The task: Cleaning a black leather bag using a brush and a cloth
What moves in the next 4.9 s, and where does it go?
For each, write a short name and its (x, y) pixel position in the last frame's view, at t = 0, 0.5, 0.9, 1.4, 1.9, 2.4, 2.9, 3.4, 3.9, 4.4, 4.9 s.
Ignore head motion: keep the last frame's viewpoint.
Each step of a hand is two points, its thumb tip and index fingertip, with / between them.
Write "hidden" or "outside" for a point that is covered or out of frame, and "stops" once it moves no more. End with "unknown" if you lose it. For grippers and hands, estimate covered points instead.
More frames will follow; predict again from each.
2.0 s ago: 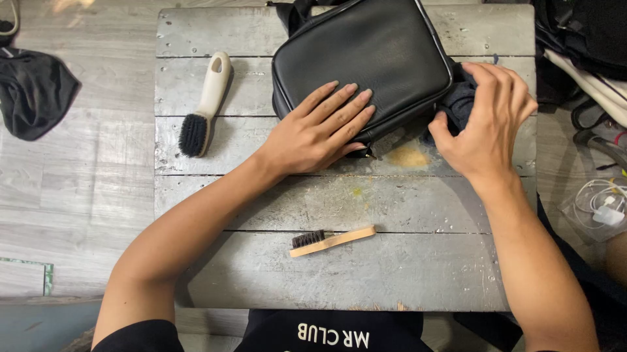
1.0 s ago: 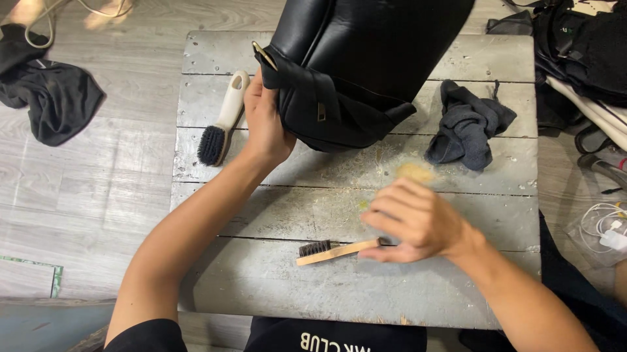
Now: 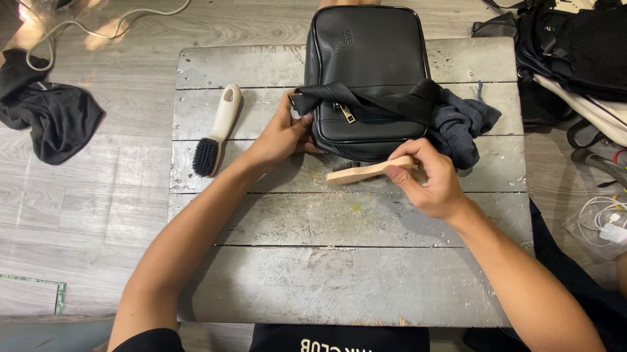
black leather shoulder bag: (368, 82) (370, 82) (372, 83) (369, 78) (362, 82) (370, 70) (361, 71) (350, 67) (349, 72) (350, 69) (349, 87)
small wooden brush: (370, 172) (374, 175) (374, 177) (375, 180) (378, 181) (373, 181) (367, 192) (369, 199) (418, 233) (396, 214) (415, 198)
left hand: (309, 113)/(307, 91) (328, 136)/(321, 97) (393, 94)/(389, 90) (401, 35)/(386, 66) (404, 57)/(390, 88) (357, 44)/(377, 41) (399, 77)/(378, 39) outside (345, 196)/(361, 180) (329, 34)/outside (316, 91)/(275, 76)
right hand: (388, 170)/(391, 156) (394, 160)/(384, 140) (397, 164)/(387, 141) (398, 164)/(387, 142) (397, 154)/(392, 143) (387, 163)/(393, 112) (380, 177)/(374, 123) (384, 176)/(376, 122) (418, 195)/(405, 197) (403, 185)/(379, 170) (430, 158)/(409, 150)

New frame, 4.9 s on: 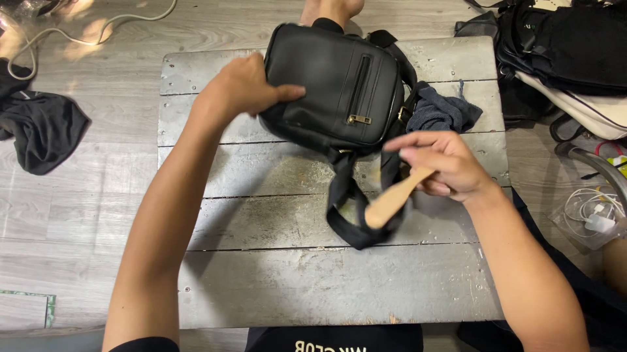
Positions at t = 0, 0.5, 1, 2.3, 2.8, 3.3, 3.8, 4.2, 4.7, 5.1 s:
black leather shoulder bag: (331, 90) (322, 154) (326, 154) (330, 172) (329, 173) (332, 170) stops
small wooden brush: (398, 196) (369, 143) (378, 157) (357, 165) (365, 155) (330, 208) (357, 168) (359, 164) (322, 197) (317, 207)
left hand: (300, 95)/(259, 82) (295, 175)/(247, 166) (299, 126)/(294, 101) (300, 148)/(308, 128) (295, 144)/(303, 140) (295, 142)/(304, 142) (294, 141)/(305, 141) (293, 140)/(304, 140) (295, 138)/(309, 144) (296, 136)/(310, 144)
right hand: (410, 156)/(390, 149) (388, 167)/(377, 143) (381, 167)/(385, 163) (368, 172)/(353, 157) (374, 165)/(362, 144) (343, 218)/(325, 205) (369, 180)/(357, 162) (370, 175)/(358, 155) (337, 210)/(317, 190) (333, 216)/(312, 199)

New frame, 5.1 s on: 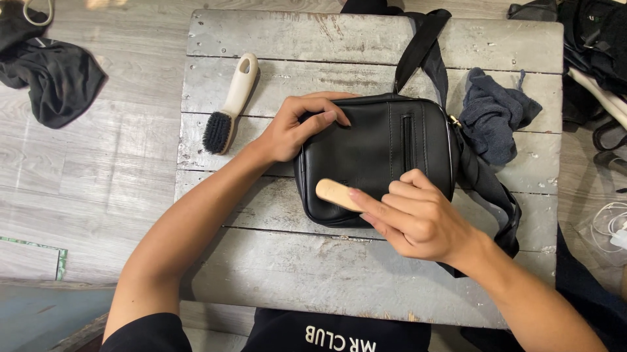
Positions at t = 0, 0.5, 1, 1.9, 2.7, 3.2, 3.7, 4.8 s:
small wooden brush: (351, 198) (379, 157) (358, 192) (373, 177) (387, 166) (403, 154) (466, 110) (413, 143)
left hand: (334, 115)/(348, 125) (334, 114)/(348, 126) (333, 114)/(347, 126) (333, 115)/(344, 129) (332, 115)/(343, 126) (331, 115)/(342, 129) (332, 121)/(343, 127) (349, 194)/(372, 181)
right hand: (367, 211)/(347, 190) (391, 174)/(379, 152) (376, 206)/(357, 187) (386, 181)/(375, 168) (403, 176)/(388, 156) (416, 162)/(404, 145) (464, 126)/(474, 98) (437, 147)/(433, 139)

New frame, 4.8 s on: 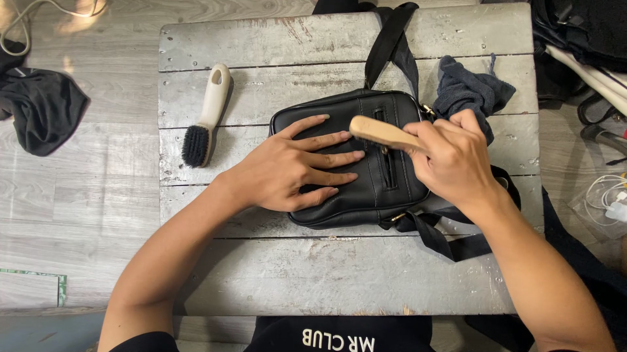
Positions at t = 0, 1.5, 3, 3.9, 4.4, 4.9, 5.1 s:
black leather shoulder bag: (351, 158) (344, 160) (336, 166) (336, 169) (334, 168) (330, 172) (329, 171)
small wooden brush: (390, 136) (390, 107) (387, 130) (402, 132) (410, 128) (370, 152) (364, 159)
left hand: (326, 193)/(350, 178) (380, 184)/(360, 170) (338, 175)/(359, 174) (330, 174)/(337, 178) (349, 208)/(362, 145) (358, 192)/(352, 136) (361, 195)/(345, 129)
right hand: (415, 137)/(408, 130) (405, 118)/(401, 107) (398, 144)/(406, 121) (398, 141)/(401, 133) (403, 137)/(412, 151) (390, 151)/(373, 122) (379, 147)/(374, 134)

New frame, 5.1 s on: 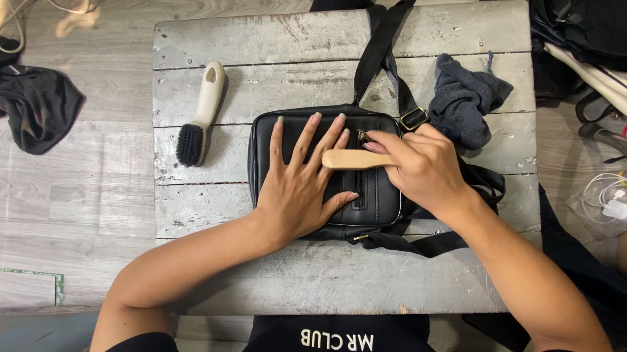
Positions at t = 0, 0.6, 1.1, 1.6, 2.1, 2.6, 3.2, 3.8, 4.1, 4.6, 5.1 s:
black leather shoulder bag: (327, 172) (328, 171) (328, 170) (330, 171) (336, 150) (338, 147) (337, 149) (339, 149) (340, 150) (348, 154) (345, 155)
small wooden brush: (362, 159) (359, 141) (353, 167) (360, 187) (397, 129) (327, 216) (361, 155) (323, 202) (313, 208) (333, 167) (314, 209)
left hand: (359, 196)/(343, 129) (365, 205)/(347, 128) (349, 179)/(351, 129) (331, 172)/(350, 127) (292, 110)/(298, 86) (285, 109)/(297, 95) (283, 107)/(298, 94) (283, 107)/(298, 96) (279, 110)/(297, 95) (286, 120)/(305, 109) (294, 120)/(306, 104)
right hand: (378, 146)/(373, 134) (378, 138)/(377, 132) (377, 151)/(368, 157) (383, 196)/(384, 190) (404, 141)/(410, 144) (343, 217)/(330, 181) (373, 167)/(374, 142) (344, 212)/(342, 199) (336, 225)/(320, 195) (350, 190)/(342, 159) (335, 222)/(317, 196)

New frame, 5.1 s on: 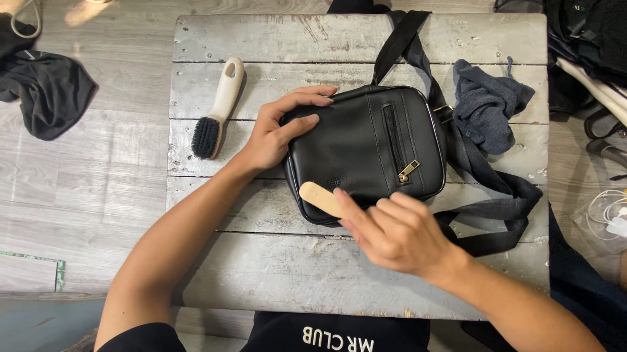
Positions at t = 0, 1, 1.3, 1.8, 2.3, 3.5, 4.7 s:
black leather shoulder bag: (364, 154) (361, 154) (363, 154) (366, 153) (364, 156) (362, 157) (377, 160)
small wooden brush: (331, 205) (321, 168) (357, 164) (346, 208) (379, 164) (398, 148) (355, 147)
left hand: (317, 118)/(330, 103) (283, 87)/(327, 93) (320, 114)/(332, 104) (319, 105)/(334, 101) (320, 110)/(334, 103) (328, 123)/(334, 100) (318, 118)/(341, 109)
right hand: (351, 220)/(335, 193) (339, 182)/(321, 155) (377, 181)/(363, 152) (366, 221)/(347, 194) (398, 181)/(386, 154) (411, 162)/(403, 135) (376, 168)/(363, 139)

